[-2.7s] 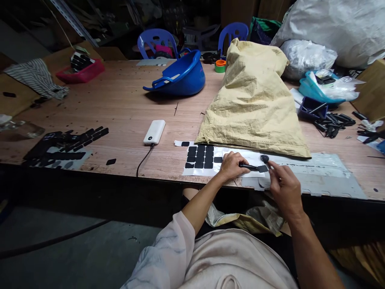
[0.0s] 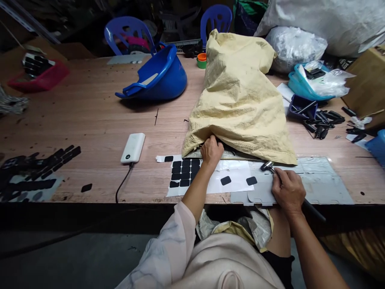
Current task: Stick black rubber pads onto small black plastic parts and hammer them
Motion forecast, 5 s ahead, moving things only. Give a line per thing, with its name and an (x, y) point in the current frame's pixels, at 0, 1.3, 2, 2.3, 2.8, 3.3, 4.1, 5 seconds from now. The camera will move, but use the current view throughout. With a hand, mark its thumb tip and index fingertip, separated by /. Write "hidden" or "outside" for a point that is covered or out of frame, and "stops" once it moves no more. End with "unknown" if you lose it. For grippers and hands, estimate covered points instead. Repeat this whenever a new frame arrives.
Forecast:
small metal hammer with black handle: (271, 168) (265, 172) (249, 186) (250, 184) (271, 166) stops
small black plastic part: hidden (238, 179) (238, 181) (238, 181) (238, 182) (236, 213) hidden hidden
small black plastic part: hidden hidden hidden hidden hidden hidden (223, 152) (235, 181)
left hand: (217, 142)/(216, 141) (239, 184)/(239, 178) (241, 185)/(241, 180) (241, 185)/(240, 181) (240, 186)/(240, 181) (233, 216)/(236, 210) (221, 155)/(222, 153) (236, 186)/(235, 180)
right hand: (276, 174)/(274, 168) (268, 181)/(264, 174) (253, 196)/(247, 184) (256, 195)/(250, 184) (277, 173)/(275, 166) (275, 173)/(273, 166) (276, 173)/(273, 166) (274, 175)/(272, 169)

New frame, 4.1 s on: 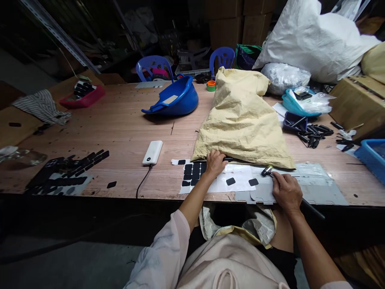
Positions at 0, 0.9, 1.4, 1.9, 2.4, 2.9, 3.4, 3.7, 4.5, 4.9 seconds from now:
small metal hammer with black handle: (269, 172) (269, 172) (245, 183) (249, 185) (264, 173) stops
small black plastic part: (227, 159) (238, 185) (238, 184) (238, 184) (239, 185) (240, 214) hidden hidden hidden hidden
left hand: (226, 162)/(226, 160) (240, 189)/(239, 184) (241, 189)/(239, 184) (241, 189)/(240, 185) (241, 189)/(239, 185) (238, 218)/(240, 213) (233, 182)/(234, 181) (224, 156)/(228, 153) (225, 155)/(228, 154) (240, 185)/(241, 180)
right hand: (275, 178)/(273, 172) (274, 178)/(271, 174) (250, 192)/(244, 182) (255, 193)/(249, 184) (270, 178)/(268, 172) stops

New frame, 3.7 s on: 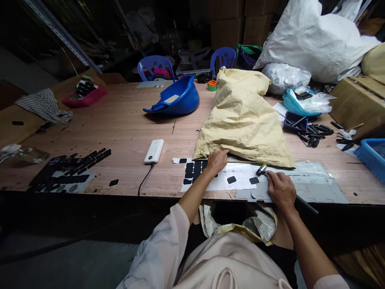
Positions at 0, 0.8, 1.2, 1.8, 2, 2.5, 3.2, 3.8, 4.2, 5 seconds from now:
small metal hammer with black handle: (264, 172) (264, 171) (263, 171) (252, 176) (243, 180) (248, 176) (267, 169) stops
small black plastic part: hidden hidden (241, 178) (239, 180) (235, 179) (241, 180) (241, 181) (245, 213) hidden hidden
left hand: (225, 155)/(229, 152) (226, 154)/(229, 152) (241, 183)/(242, 178) (239, 184)/(239, 180) (240, 184)/(239, 180) (240, 184)/(240, 181) (240, 185)/(238, 181) (240, 217)/(243, 212) (225, 162)/(223, 160) (235, 182)/(234, 179)
right hand: (270, 178)/(267, 171) (269, 177)/(267, 171) (269, 177)/(267, 171) (256, 185)/(252, 176) (249, 187)/(243, 178) (253, 186)/(248, 176) (273, 175)/(270, 169) stops

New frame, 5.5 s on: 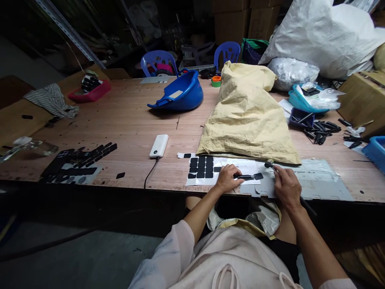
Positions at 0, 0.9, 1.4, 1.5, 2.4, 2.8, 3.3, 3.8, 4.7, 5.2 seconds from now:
small metal hammer with black handle: (271, 165) (251, 177) (273, 166) (273, 166) (272, 167) (272, 167) (272, 167) (272, 167) (247, 174) (252, 176)
left hand: (242, 180)/(241, 176) (242, 181)/(240, 178) (243, 184)/(241, 177) (244, 184)/(242, 177) (243, 188)/(244, 183) (233, 145)/(237, 144) (235, 154)/(236, 151) (241, 174)/(241, 171) (244, 179)/(243, 175) (244, 178)/(243, 175)
right hand: (275, 171)/(273, 165) (257, 184)/(251, 175) (278, 171)/(276, 166) (278, 171)/(277, 166) (277, 172)/(276, 166) (277, 171)/(276, 166) (277, 171)/(275, 166) (277, 171)/(275, 166) (252, 183)/(247, 172) (257, 183)/(252, 174)

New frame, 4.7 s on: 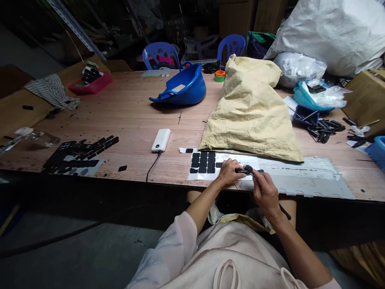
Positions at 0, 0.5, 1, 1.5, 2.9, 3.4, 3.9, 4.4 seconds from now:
small metal hammer with black handle: (250, 171) (254, 173) (271, 164) (270, 163) (270, 164) (271, 164) (271, 165) (254, 170)
small black plastic part: (242, 171) (244, 171) (245, 173) (247, 200) hidden hidden hidden hidden
left hand: (246, 175)/(245, 172) (246, 175)/(245, 172) (244, 177)/(244, 173) (245, 204)/(246, 198) (240, 144)/(238, 145) (241, 175)/(241, 171) (243, 174)/(244, 171) (244, 175)/(245, 172)
right hand: (254, 179)/(249, 169) (259, 179)/(254, 171) (277, 168)/(275, 163) (276, 168)/(274, 164) (276, 168)/(273, 164) (276, 168)/(274, 164) (276, 168)/(274, 164) (258, 179)/(253, 169)

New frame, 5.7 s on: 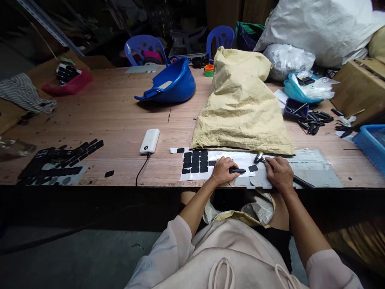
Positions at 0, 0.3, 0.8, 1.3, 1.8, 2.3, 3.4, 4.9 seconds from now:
small black plastic part: (237, 170) (238, 178) hidden hidden hidden hidden hidden hidden
left hand: (238, 174)/(238, 169) (240, 182)/(239, 177) (239, 205)/(239, 195) (234, 146)/(236, 145) (235, 129)/(234, 130) (237, 132)/(235, 134) (238, 168)/(239, 165) (239, 168)/(239, 164)

